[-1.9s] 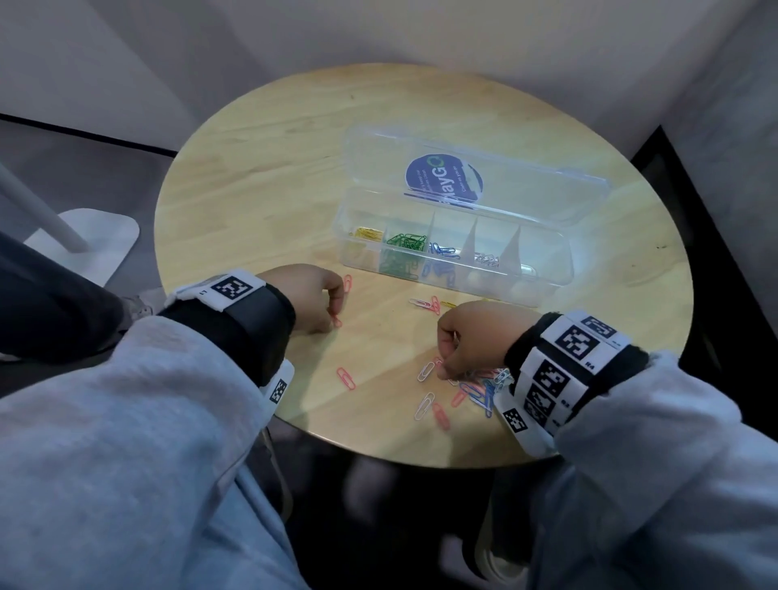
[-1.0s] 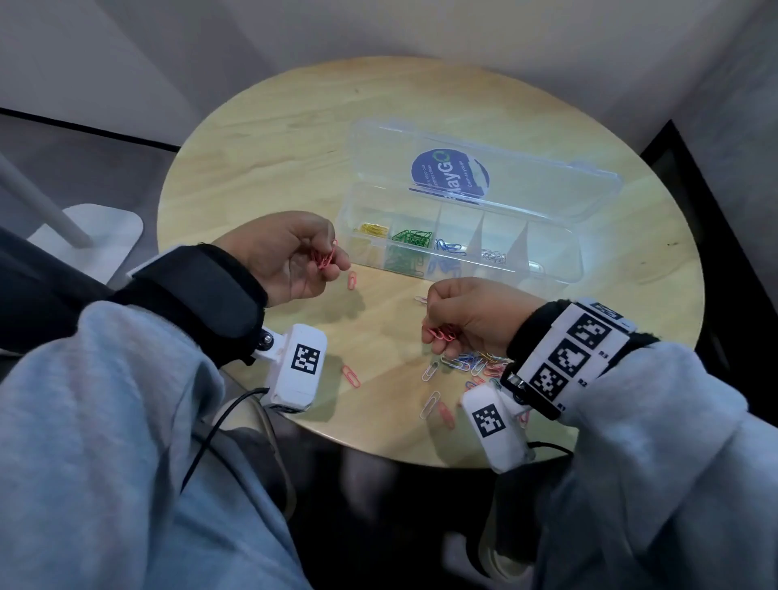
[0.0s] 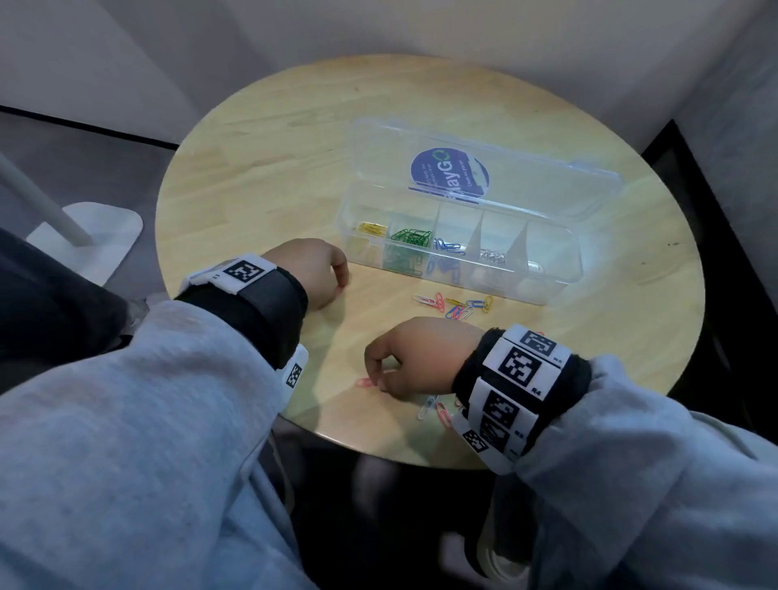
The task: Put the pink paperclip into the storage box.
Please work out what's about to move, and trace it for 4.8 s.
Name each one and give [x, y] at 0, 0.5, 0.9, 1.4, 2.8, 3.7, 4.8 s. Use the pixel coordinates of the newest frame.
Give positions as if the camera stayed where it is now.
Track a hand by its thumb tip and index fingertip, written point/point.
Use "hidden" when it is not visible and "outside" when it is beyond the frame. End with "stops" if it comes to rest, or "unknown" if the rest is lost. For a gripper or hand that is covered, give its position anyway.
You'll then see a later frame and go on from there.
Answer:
bunch of pink paperclips: hidden hidden hidden [575, 333] hidden hidden [566, 353]
pink paperclip: [346, 290] [343, 300] [373, 300] hidden hidden hidden hidden
pink paperclip: [366, 382] [379, 397] hidden hidden hidden hidden hidden
left hand: [336, 283]/[348, 283] [345, 301]/[337, 300] [374, 304]/[360, 305] [397, 284]/[424, 283] [467, 392]/[470, 379] [447, 395]/[455, 382] [485, 362]/[482, 349]
right hand: [373, 375]/[372, 379] [395, 381]/[387, 384] [441, 332]/[454, 324] [545, 318]/[530, 300] [524, 411]/[537, 409] [520, 422]/[517, 409] [543, 347]/[537, 337]

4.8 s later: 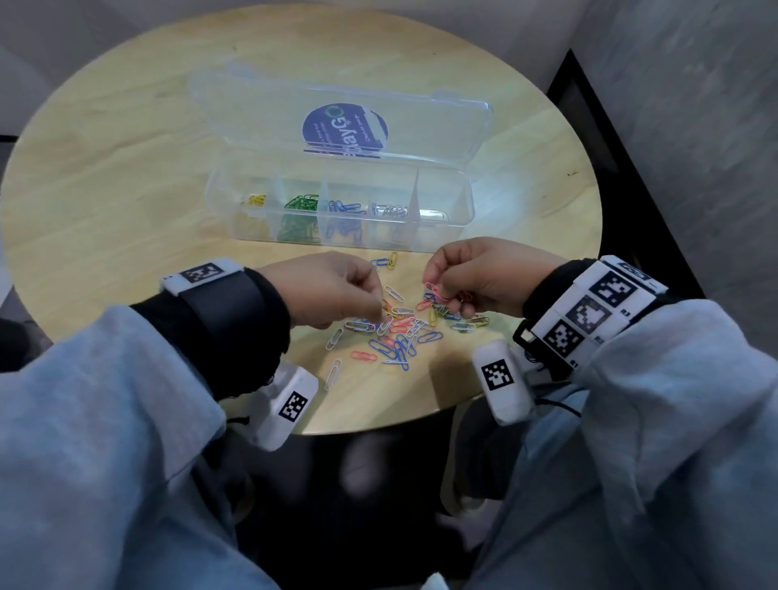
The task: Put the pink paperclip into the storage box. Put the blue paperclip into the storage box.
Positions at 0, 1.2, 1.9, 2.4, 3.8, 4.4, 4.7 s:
bunch of pink paperclips: [463, 297] [459, 207] [448, 219] stops
left hand: [384, 320]/[375, 308] [355, 286]/[341, 265] [452, 189]/[458, 182] [460, 209]/[481, 200] [418, 274]/[417, 275] [400, 260]/[408, 265] [394, 335]/[409, 326]
right hand: [444, 295]/[431, 285] [467, 199]/[443, 187] [486, 238]/[481, 247] [487, 279]/[482, 283] [468, 315]/[460, 313] [465, 285]/[454, 288] [438, 283]/[438, 283]

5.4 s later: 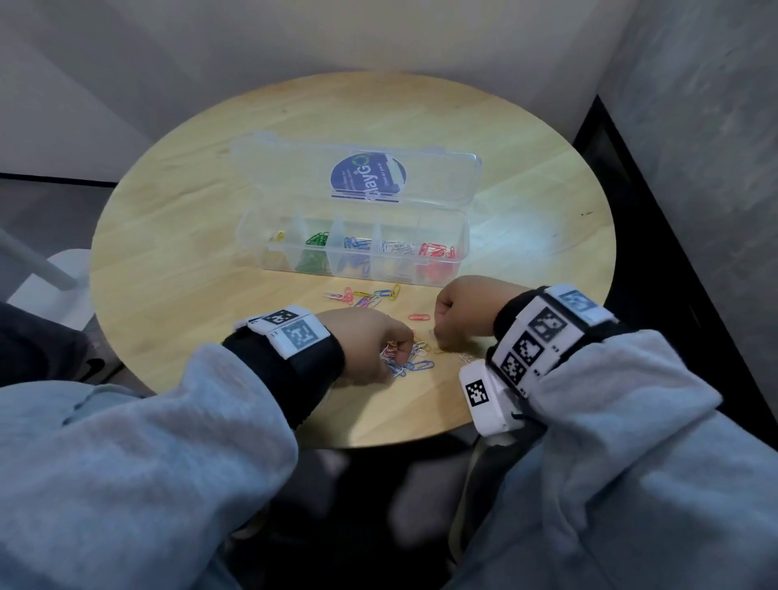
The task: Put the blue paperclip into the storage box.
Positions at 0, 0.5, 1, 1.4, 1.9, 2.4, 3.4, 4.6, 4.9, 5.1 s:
bunch of blue paperclips: hidden hidden hidden [361, 311] [335, 310] hidden hidden hidden hidden hidden
left hand: [394, 367]/[402, 361] [377, 338]/[373, 333] [369, 333]/[382, 336] [385, 331]/[388, 323] [348, 297]/[368, 304] [358, 308]/[363, 313] [360, 363]/[361, 361] [369, 348]/[359, 337] [364, 345]/[362, 340] [358, 355]/[358, 354]
right hand: [441, 333]/[445, 332] [449, 339]/[441, 347] [422, 362]/[423, 357] [390, 328]/[404, 351] [429, 314]/[443, 326] [422, 369]/[412, 355] [429, 347]/[433, 344] [409, 355]/[403, 360] [409, 349]/[402, 349] [411, 335]/[410, 333]

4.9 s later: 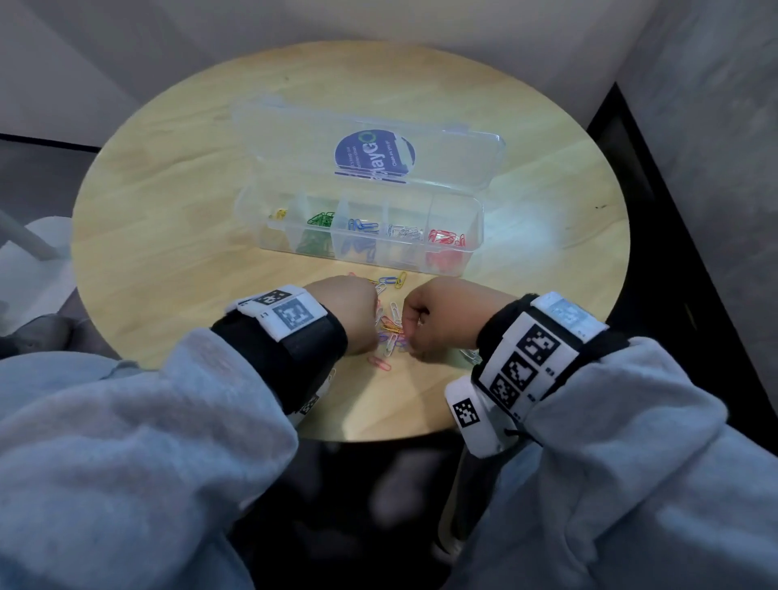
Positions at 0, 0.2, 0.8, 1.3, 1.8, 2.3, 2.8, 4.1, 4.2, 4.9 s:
left hand: [369, 334]/[366, 329] [362, 345]/[362, 343] [353, 311]/[349, 300] [347, 297]/[354, 293] [344, 305]/[359, 286] [323, 263]/[334, 259] [321, 251]/[345, 249] [329, 294]/[340, 287] [328, 298]/[346, 287] [324, 311]/[322, 311]
right hand: [417, 341]/[410, 340] [419, 326]/[420, 325] [411, 291]/[396, 292] [378, 286]/[387, 287] [396, 291]/[386, 287] [403, 289]/[393, 285] [417, 295]/[400, 283] [370, 308]/[358, 290] [372, 304]/[357, 290] [359, 294]/[361, 291]

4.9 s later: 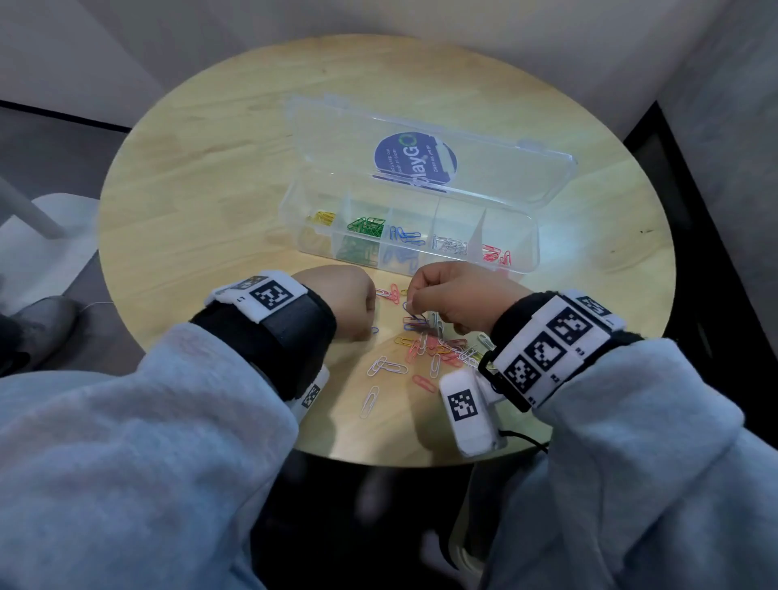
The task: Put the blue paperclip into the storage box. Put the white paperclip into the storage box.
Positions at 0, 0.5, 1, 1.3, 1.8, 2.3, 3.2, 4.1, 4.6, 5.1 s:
bunch of blue paperclips: hidden [351, 292] [338, 277] [339, 274] [351, 255] [369, 203] [405, 239] stops
bunch of blue paperclips: hidden [452, 316] [451, 312] [450, 310] [449, 307] [449, 214] [410, 240] stops
left hand: [366, 324]/[365, 324] [383, 291]/[380, 288] [350, 274]/[358, 255] [358, 261]/[373, 253] [334, 270]/[381, 237] [355, 214]/[397, 179] [373, 245]/[413, 221] [378, 264]/[397, 263] [369, 286]/[376, 279] [359, 308]/[360, 311]
right hand: [407, 309]/[412, 308] [435, 308]/[437, 297] [413, 330]/[410, 326] [419, 320]/[412, 321] [422, 296]/[418, 287] [447, 194]/[431, 182] [440, 272]/[427, 270] [451, 328]/[420, 301] [452, 331]/[445, 327] [453, 339]/[454, 337]

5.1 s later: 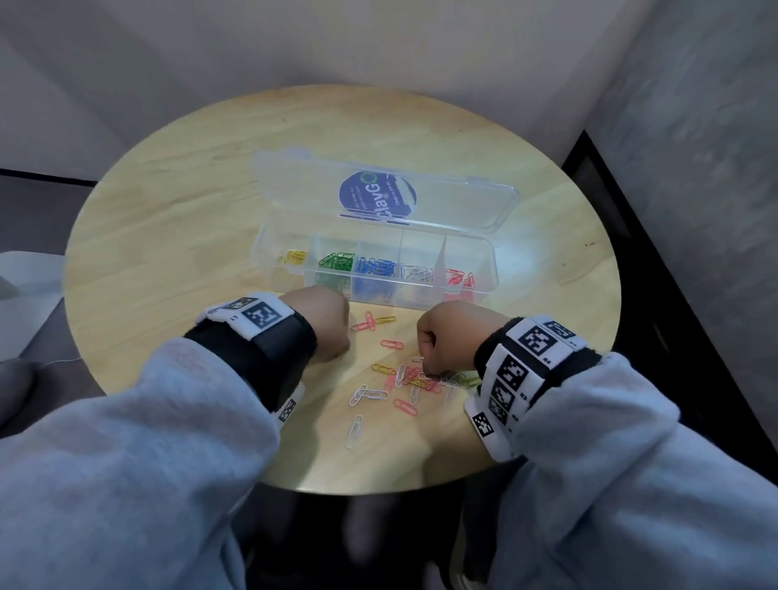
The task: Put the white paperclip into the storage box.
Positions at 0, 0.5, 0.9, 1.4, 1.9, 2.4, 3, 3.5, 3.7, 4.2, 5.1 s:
bunch of white paperclips: hidden hidden [328, 378] hidden hidden hidden hidden [341, 354] [336, 340] hidden hidden
bunch of white paperclips: hidden [460, 353] [501, 369] hidden hidden hidden [504, 355] [506, 359] hidden hidden hidden
left hand: [336, 339]/[338, 342] [338, 352]/[367, 342] [341, 374]/[359, 374] [372, 432]/[351, 420] [353, 410]/[353, 416] [378, 400]/[353, 378] [361, 390]/[354, 392] [346, 347]/[353, 346] [345, 323]/[354, 332] [404, 388]/[379, 378] [371, 401]/[359, 394]
right hand: [429, 361]/[430, 358] [458, 334]/[445, 339] [485, 346]/[487, 350] [507, 388]/[522, 384] [509, 388]/[505, 390] [510, 392]/[501, 396] [484, 347]/[481, 339] [469, 341]/[488, 343] [462, 364]/[484, 364] [457, 399]/[453, 388] [462, 394]/[447, 398]

